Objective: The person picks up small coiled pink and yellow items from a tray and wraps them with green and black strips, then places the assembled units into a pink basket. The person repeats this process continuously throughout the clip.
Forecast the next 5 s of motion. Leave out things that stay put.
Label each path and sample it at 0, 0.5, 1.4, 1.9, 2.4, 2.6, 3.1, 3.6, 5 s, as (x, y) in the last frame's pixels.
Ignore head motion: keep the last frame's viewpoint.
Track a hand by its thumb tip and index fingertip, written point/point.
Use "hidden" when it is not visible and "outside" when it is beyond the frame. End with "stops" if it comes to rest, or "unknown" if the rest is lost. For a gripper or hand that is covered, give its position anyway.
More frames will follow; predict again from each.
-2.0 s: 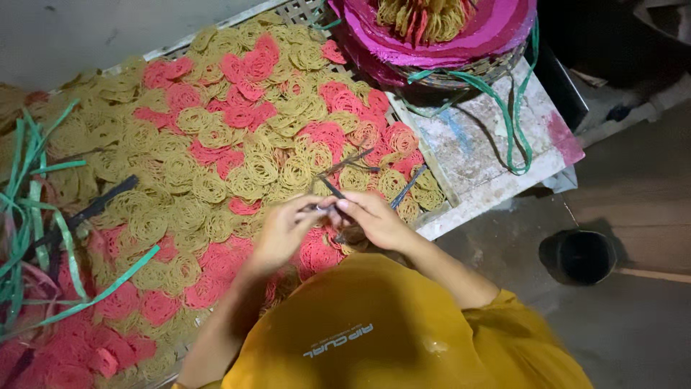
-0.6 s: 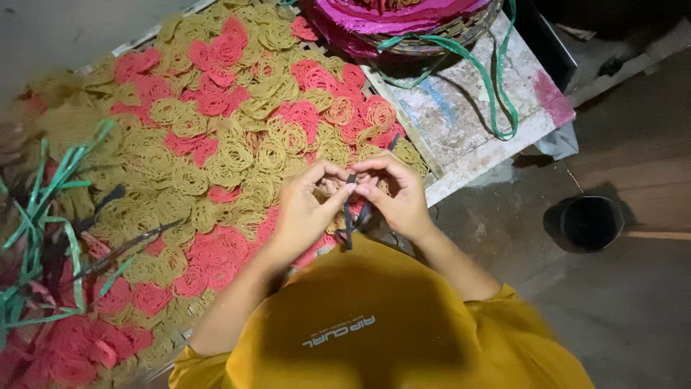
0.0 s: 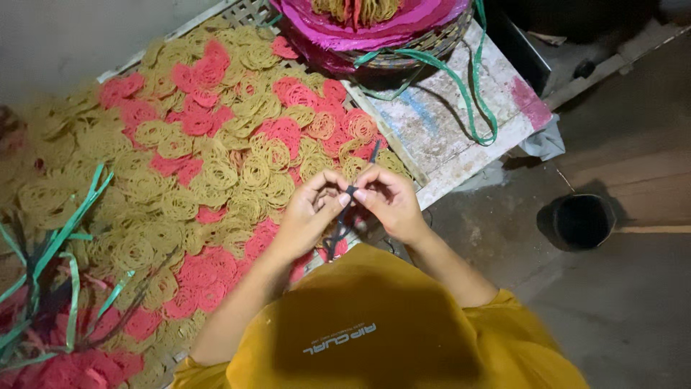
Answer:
black plastic threading strip: (349, 198) (357, 200) (331, 192) (264, 156) (300, 176) (320, 186) (317, 210) (327, 188) (332, 176)
yellow coiled cracker: hidden hidden hidden hidden hidden hidden hidden (281, 176) (336, 200)
left hand: (343, 195)/(346, 190) (354, 204)/(347, 196) (325, 186)/(327, 183) unknown
right hand: (360, 195)/(360, 194) (361, 195)/(362, 193) (335, 182)/(343, 184) (486, 51)/(485, 54) (491, 43)/(492, 42) (327, 179)/(318, 162) (326, 209)/(326, 212) (335, 187)/(334, 185) (338, 177)/(337, 176)

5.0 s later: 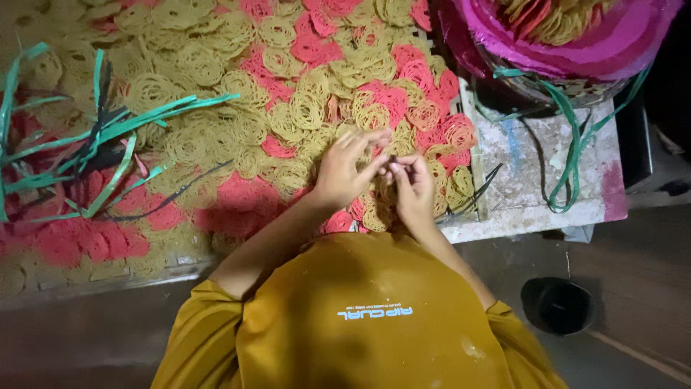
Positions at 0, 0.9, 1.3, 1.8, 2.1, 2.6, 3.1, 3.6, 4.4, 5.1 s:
black plastic threading strip: (391, 161) (366, 154) (363, 156) (362, 157) (363, 159) (379, 159) (398, 174) (380, 143) (350, 144) (358, 149)
yellow coiled cracker: hidden (352, 150) (352, 150) (354, 150) (355, 153) (381, 172) (393, 183) hidden hidden hidden
yellow coiled cracker: hidden hidden hidden hidden hidden hidden hidden hidden (336, 137) (349, 145)
left hand: (378, 158)/(383, 130) (341, 149)/(349, 140) (342, 157)/(347, 142) (345, 153)/(353, 140) (349, 158)/(354, 148) (368, 164)/(373, 153) (380, 168)/(384, 166) (307, 112)/(301, 87) (320, 137)/(327, 126) (337, 148)/(351, 139)
right hand: (393, 164)/(393, 163) (370, 157)/(373, 153) (366, 164)/(368, 156) (370, 170)/(370, 160) (369, 165)/(371, 159) (389, 161)/(384, 161) (411, 174)/(420, 162) (391, 148)/(388, 151) (357, 147)/(360, 144) (358, 151)/(359, 150)

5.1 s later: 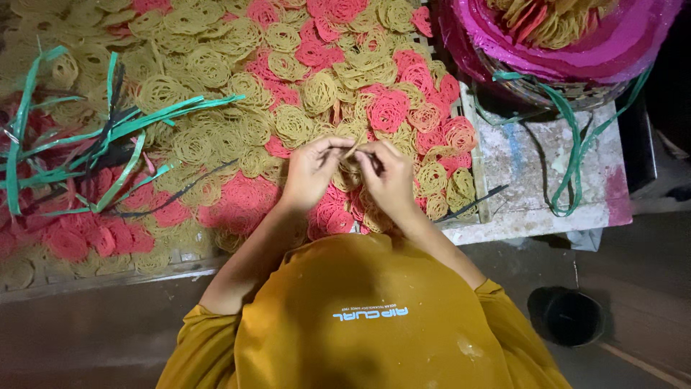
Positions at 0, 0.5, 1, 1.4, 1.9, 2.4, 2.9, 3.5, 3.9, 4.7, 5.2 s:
black plastic threading strip: (361, 152) (391, 165) (385, 148) (360, 155) (358, 157) (401, 167) (404, 168) (407, 157) (382, 165) (394, 170) (395, 166)
yellow coiled cracker: (352, 148) (396, 180) hidden hidden hidden hidden hidden hidden hidden hidden hidden
yellow coiled cracker: hidden hidden (355, 152) (347, 149) (359, 148) (401, 163) (401, 184) (396, 191) hidden hidden hidden
yellow coiled cracker: hidden hidden hidden hidden hidden hidden hidden hidden (352, 148) (380, 163) (394, 183)
left hand: (340, 151)/(354, 142) (374, 157)/(379, 153) (352, 146)/(357, 119) (329, 147)/(345, 132) (343, 158)/(360, 139) (374, 165)/(384, 160) (394, 164)/(403, 160) (400, 158)/(405, 147) (351, 161)/(346, 149) (364, 167)/(377, 154) (381, 157)/(399, 148)
right hand: (360, 154)/(361, 154) (416, 168)/(421, 162) (395, 156)/(395, 156) (368, 157)/(371, 153) (361, 160)/(365, 157) (400, 165)/(398, 144) (414, 187)/(423, 160) (412, 166)/(409, 162) (393, 170)/(392, 161) (382, 167)/(393, 154) (423, 181)/(419, 156)

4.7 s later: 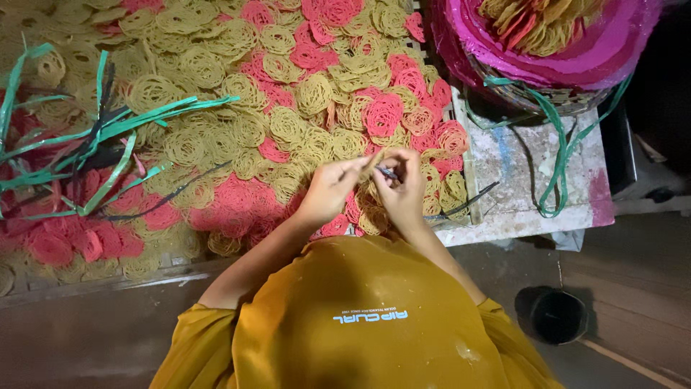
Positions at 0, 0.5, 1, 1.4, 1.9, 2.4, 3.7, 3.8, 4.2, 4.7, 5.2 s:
black plastic threading strip: (387, 172) (388, 168) (412, 149) (373, 152) (362, 160) (382, 162) (357, 156) (356, 157) (359, 162) (374, 160) (396, 153)
yellow coiled cracker: (373, 165) (387, 185) (390, 186) hidden hidden hidden hidden hidden hidden hidden hidden
yellow coiled cracker: hidden hidden hidden (346, 139) (356, 153) (386, 176) hidden hidden hidden hidden hidden
yellow coiled cracker: hidden hidden hidden hidden hidden hidden (347, 152) (347, 153) (353, 162) (385, 175) (383, 179)
yellow coiled cracker: hidden hidden hidden hidden hidden hidden (313, 93) (313, 93) (313, 93) (313, 93) (325, 112)
left hand: (357, 169)/(370, 156) (374, 159)/(392, 151) (345, 160)/(364, 126) (329, 138)/(338, 125) (341, 158)/(349, 147) (367, 160)/(377, 151) (339, 155)/(348, 130) (340, 155)/(351, 131) (341, 158)/(359, 139) (363, 143)/(358, 127) (349, 112)/(344, 81)
right hand: (375, 169)/(386, 156) (415, 183)/(411, 158) (412, 160)/(412, 153) (378, 158)/(380, 155) (363, 165)/(367, 162) (399, 163)/(401, 168) (364, 160)/(367, 156) (362, 162)/(366, 157) (359, 165)/(363, 161) (394, 178)/(389, 169) (399, 157)/(393, 158)

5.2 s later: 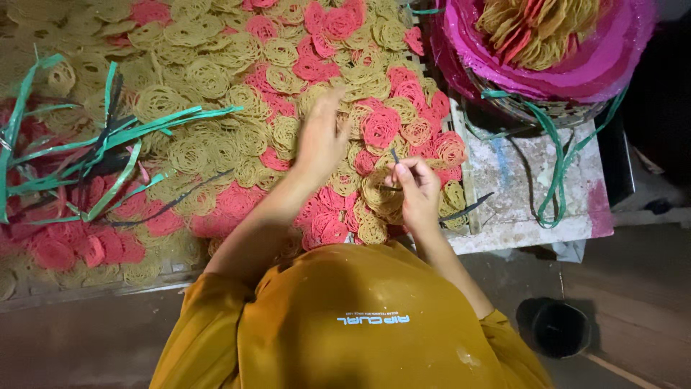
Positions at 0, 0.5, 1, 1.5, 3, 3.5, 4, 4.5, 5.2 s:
black plastic threading strip: (396, 162) (364, 161) (366, 162) (358, 162) (379, 162) (377, 166) (392, 162) (381, 159) (355, 165)
yellow coiled cracker: (327, 122) (337, 138) (351, 149) (352, 156) (369, 181) (369, 183) (374, 182) (368, 184) hidden
pink coiled cracker: (380, 125) (380, 125) (380, 125) (380, 125) (380, 125) (380, 125) (380, 125) (364, 133) (376, 175)
left hand: (350, 121)/(346, 92) (319, 143)/(327, 130) (341, 167)/(346, 147) (340, 164)/(345, 148) (372, 160)/(374, 142) (309, 157)/(302, 154) (367, 136)/(375, 108) (349, 133)/(357, 124) (361, 170)/(370, 163)
right hand: (399, 166)/(393, 167) (371, 166)/(372, 161) (370, 163)/(371, 164) (363, 170)/(364, 166) (386, 165)/(384, 160) (381, 170)/(380, 163) (397, 167)/(398, 161) (386, 166)/(388, 162) (382, 176)/(388, 160)

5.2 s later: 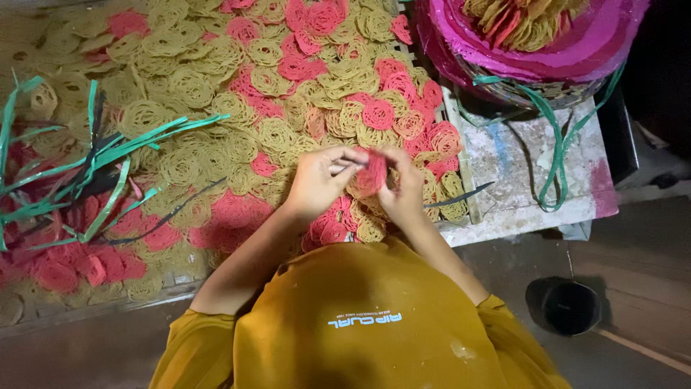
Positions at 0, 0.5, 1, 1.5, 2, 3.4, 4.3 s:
black plastic threading strip: (351, 162) (371, 171) (387, 150) (350, 151) (353, 153) (383, 152) (333, 163)
pink coiled cracker: (370, 173) (364, 187) (371, 185) hidden hidden hidden hidden
pink coiled cracker: (378, 113) (378, 113) (363, 107) (339, 147) (343, 153) (365, 181) hidden
left hand: (356, 167)/(365, 159) (372, 157)/(378, 153) (364, 116)/(370, 96) (334, 152)/(336, 130) (341, 160)/(341, 137) (325, 153)/(322, 129) (286, 151)/(285, 126)
right hand: (379, 171)/(383, 155) (389, 173)/(387, 158) (391, 159)/(390, 155) (357, 155)/(361, 153) (358, 155)/(360, 152) (384, 159)/(384, 156) (341, 166)/(341, 162)

